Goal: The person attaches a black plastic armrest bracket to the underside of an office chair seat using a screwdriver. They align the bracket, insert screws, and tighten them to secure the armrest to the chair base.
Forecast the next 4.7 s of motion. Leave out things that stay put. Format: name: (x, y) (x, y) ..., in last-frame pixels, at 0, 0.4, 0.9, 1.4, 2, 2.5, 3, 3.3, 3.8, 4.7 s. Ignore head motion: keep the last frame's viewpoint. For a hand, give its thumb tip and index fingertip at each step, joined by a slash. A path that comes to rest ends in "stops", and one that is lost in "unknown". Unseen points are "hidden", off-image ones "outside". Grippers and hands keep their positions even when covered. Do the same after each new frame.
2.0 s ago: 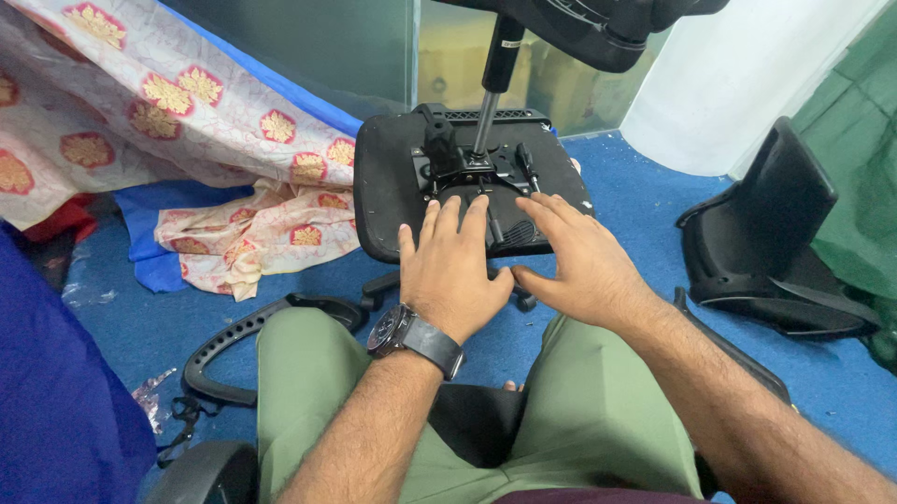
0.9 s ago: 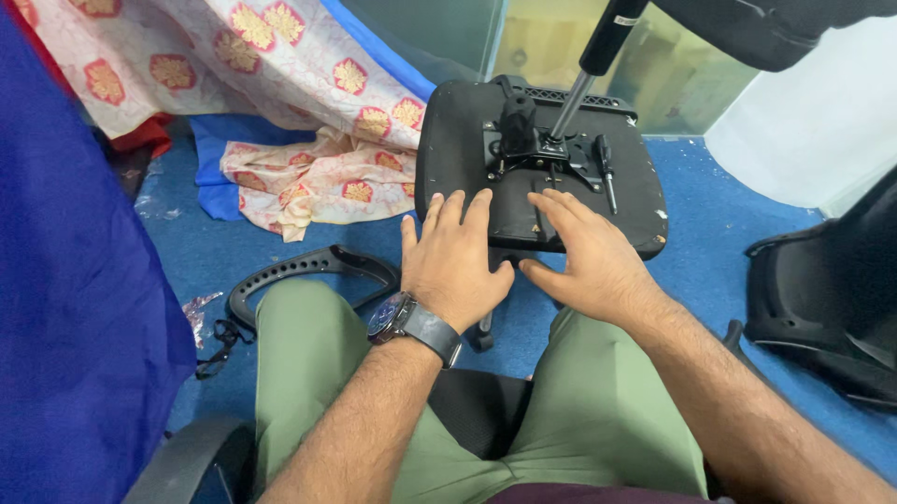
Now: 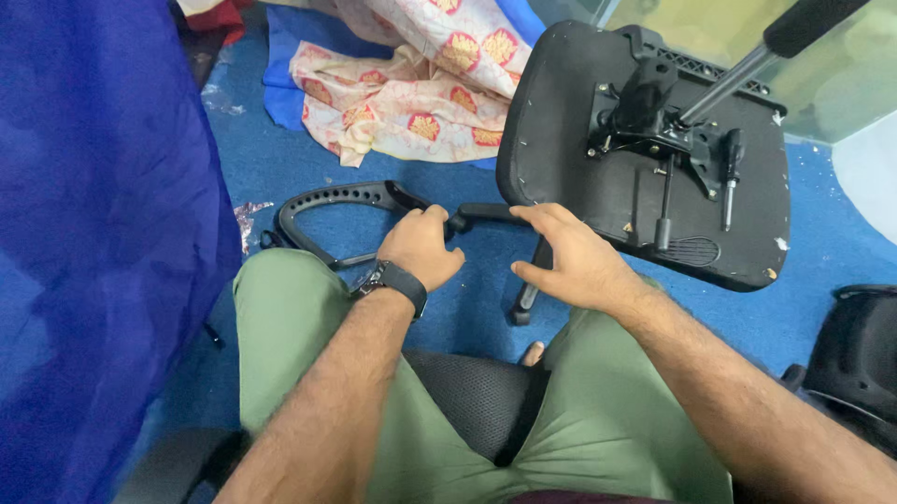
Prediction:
black plastic loop armrest: (350, 217) (350, 217) (350, 217) (350, 217) (350, 217) (380, 184) (393, 192) (432, 217) (465, 240) (497, 258)
small metal screw: hidden hidden hidden (409, 273) (409, 273) (409, 273) hidden hidden hidden (437, 249)
left hand: (458, 251)/(442, 215) (427, 266)/(415, 247) (412, 273)/(394, 259) (396, 265)/(377, 250) (386, 267)/(376, 255) (390, 296)/(378, 270) (434, 236)/(443, 263) (472, 254)/(475, 259) (464, 244)/(478, 262) (443, 260)/(440, 253)
right hand: (518, 272)/(516, 211) (482, 278)/(473, 236) (464, 270)/(453, 238) (448, 267)/(435, 238) (458, 274)/(447, 246) (462, 291)/(450, 264) (465, 298)/(463, 281) (461, 290)/(471, 268) (483, 328)/(496, 302) (488, 304)/(503, 288)

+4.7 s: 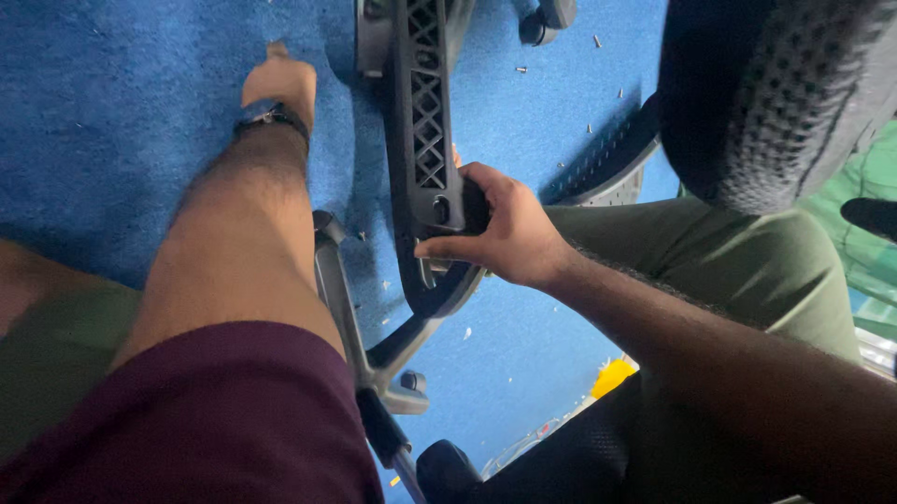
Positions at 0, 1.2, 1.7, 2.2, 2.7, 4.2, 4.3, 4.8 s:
black plastic loop armrest: (425, 119) hidden hidden outside outside (769, 397) (750, 365) outside
left hand: (296, 75)/(284, 55) (359, 92)/(365, 90) (588, 209)/(598, 179) (818, 343)/(804, 172) (748, 327)/(719, 246) (669, 323)/(637, 318) (716, 320)/(672, 324) (826, 287)/(780, 275)
right hand: (425, 250)/(446, 196) (480, 312)/(488, 238) (695, 407)/(764, 328) (769, 262)/(804, 224) (788, 268)/(806, 217) (654, 251)/(631, 251) (657, 253)/(643, 248) (859, 242)/(847, 237)

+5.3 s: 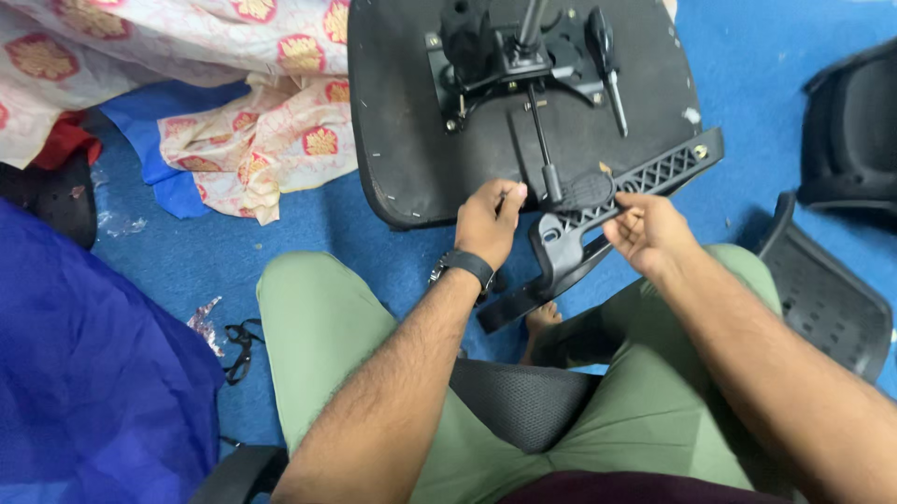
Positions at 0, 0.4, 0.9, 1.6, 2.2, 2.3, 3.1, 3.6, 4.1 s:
black plastic loop armrest: (617, 207) (620, 205) (598, 205) (601, 200) (588, 202) (588, 199) (591, 201) (591, 201) (572, 208)
black office chair seat with metal mechanism: (519, 91) (519, 91) (519, 91) (525, 98) (510, 100) (508, 101) (508, 101) (508, 101) (500, 101)
left hand: (521, 190)/(518, 199) (544, 247)/(520, 213) (512, 246)/(499, 193) (522, 247)/(508, 179) (515, 241)/(502, 176) (516, 239)/(502, 173) (525, 243)/(503, 177) (522, 244)/(499, 180) (493, 245)/(479, 176)
right hand: (619, 195)/(627, 202) (614, 197)/(600, 201) (600, 203)/(589, 209) (656, 158)/(635, 174) (623, 169)/(613, 183) (625, 166)/(614, 183) (651, 173)/(622, 185) (642, 168)/(618, 189) (619, 179)/(598, 203)

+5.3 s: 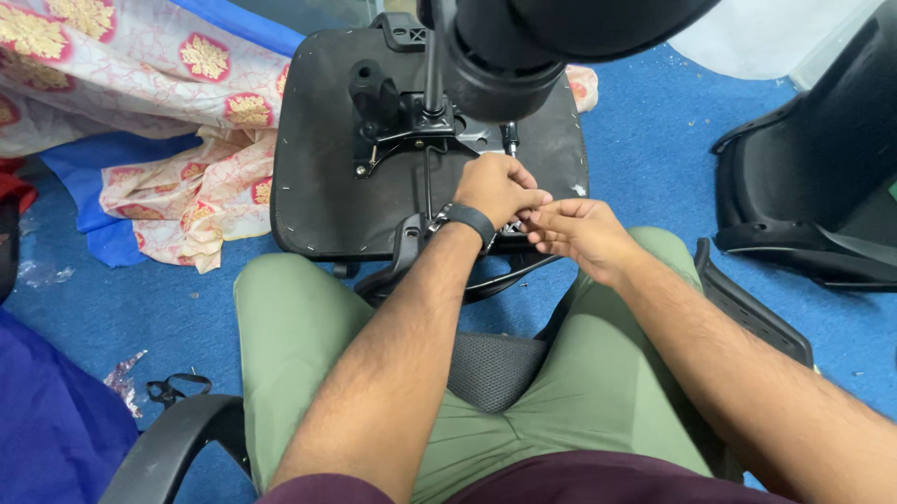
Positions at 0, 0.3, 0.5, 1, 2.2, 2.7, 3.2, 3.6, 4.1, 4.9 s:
black plastic loop armrest: (498, 252) (498, 252) (498, 252) (520, 239) (516, 241) (516, 241) (516, 241) (480, 231) (493, 218) (500, 212)
black-handled screwdriver: (510, 137) (510, 137) (510, 137) (510, 137) (537, 138) (551, 132) (669, 164) (634, 193) (645, 202) (658, 182)
black office chair seat with metal mechanism: (428, 143) (428, 143) (428, 143) (462, 143) (462, 134) (462, 134) (462, 134) (439, 131) (454, 120) (454, 120)
left hand: (545, 196)/(533, 192) (547, 189)/(543, 180) (528, 189)/(523, 184) (522, 189)/(520, 191) (527, 203)/(518, 198) (529, 198)/(522, 193) (550, 204)/(548, 193) (558, 207)/(559, 194) (560, 198)/(564, 190) (568, 211)/(568, 199)
right hand: (539, 214)/(529, 218) (543, 206)/(541, 209) (569, 191)/(575, 178) (597, 184)/(614, 187) (533, 199)/(545, 194) (547, 165)/(542, 168) (637, 171)/(639, 176) (598, 212)/(598, 207) (598, 217)/(587, 221) (597, 203)/(588, 209)

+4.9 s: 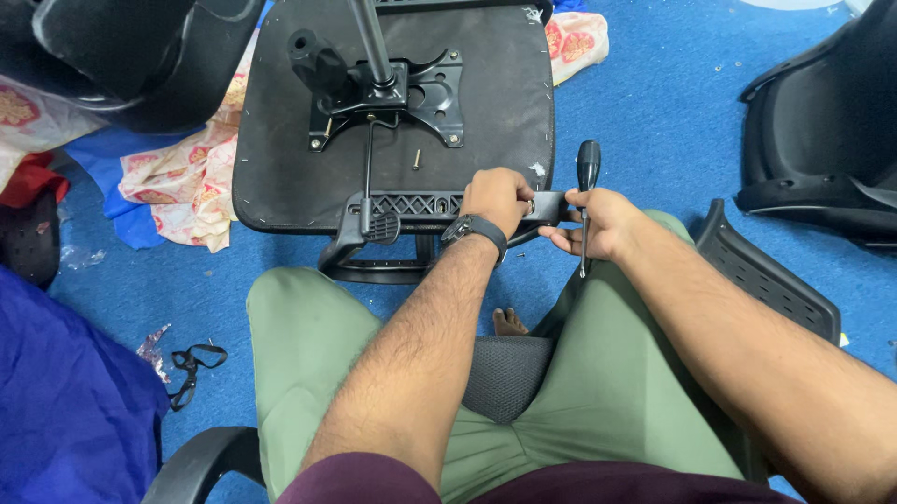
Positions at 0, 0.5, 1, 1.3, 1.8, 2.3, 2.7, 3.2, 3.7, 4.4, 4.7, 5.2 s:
black plastic loop armrest: (439, 217) (435, 216) (432, 220) (431, 224) (417, 244) (418, 236) (424, 233) (444, 222) (437, 224) (438, 216) stops
black-handled screwdriver: (586, 203) (580, 201) (590, 196) (610, 170) (575, 206) (593, 186) (580, 187) (579, 182) (568, 190) (558, 190) (562, 181) (561, 180)
small metal screw: hidden (527, 203) (519, 205) (522, 207) (514, 221) (514, 221) (514, 221) (529, 215) (521, 219) (518, 215) stops
left hand: (528, 208)/(530, 194) (524, 206)/(528, 198) (514, 210)/(521, 189) (522, 218)/(524, 198) (557, 241)/(553, 229) (505, 269)/(507, 206) (501, 260)/(518, 204) (497, 228)/(488, 242) (461, 214)/(460, 219) (449, 209)/(448, 208) (441, 206)/(448, 203) (440, 203)/(450, 202)
right hand: (570, 193)/(561, 200) (564, 192)/(557, 198) (570, 183)/(574, 189) (585, 162)/(588, 162) (553, 191)/(563, 154) (587, 162)/(648, 106) (575, 166)/(624, 115) (577, 162)/(626, 111) (574, 169)/(612, 127) (574, 172)/(599, 129) (575, 152)/(610, 131) (588, 146)/(618, 117)

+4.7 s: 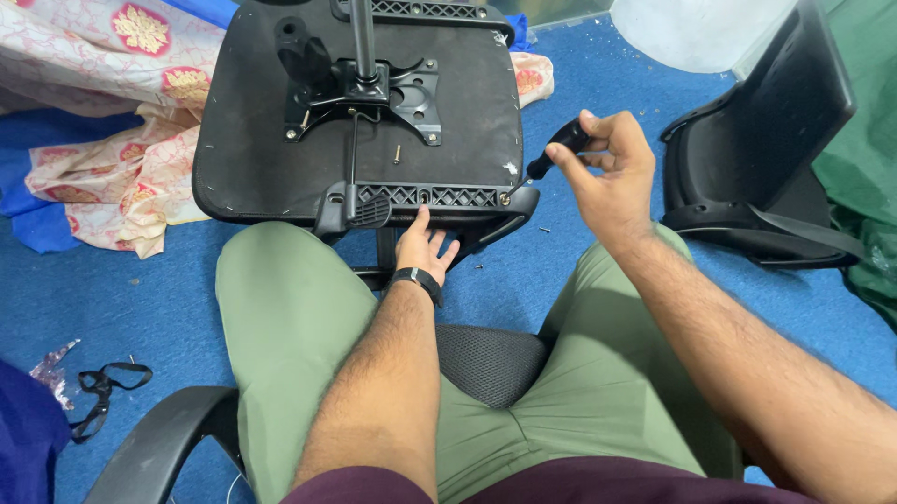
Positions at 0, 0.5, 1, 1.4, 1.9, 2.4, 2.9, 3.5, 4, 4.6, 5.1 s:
right hand: (553, 149)/(582, 132) (565, 143)/(589, 119) (553, 145)/(578, 125) (564, 142)/(590, 124) (567, 137)/(597, 122) (567, 134)/(596, 115) (568, 132)/(589, 116) (572, 125)/(598, 112) (575, 129)/(596, 114) (576, 135)/(599, 120) (572, 140)/(592, 125)

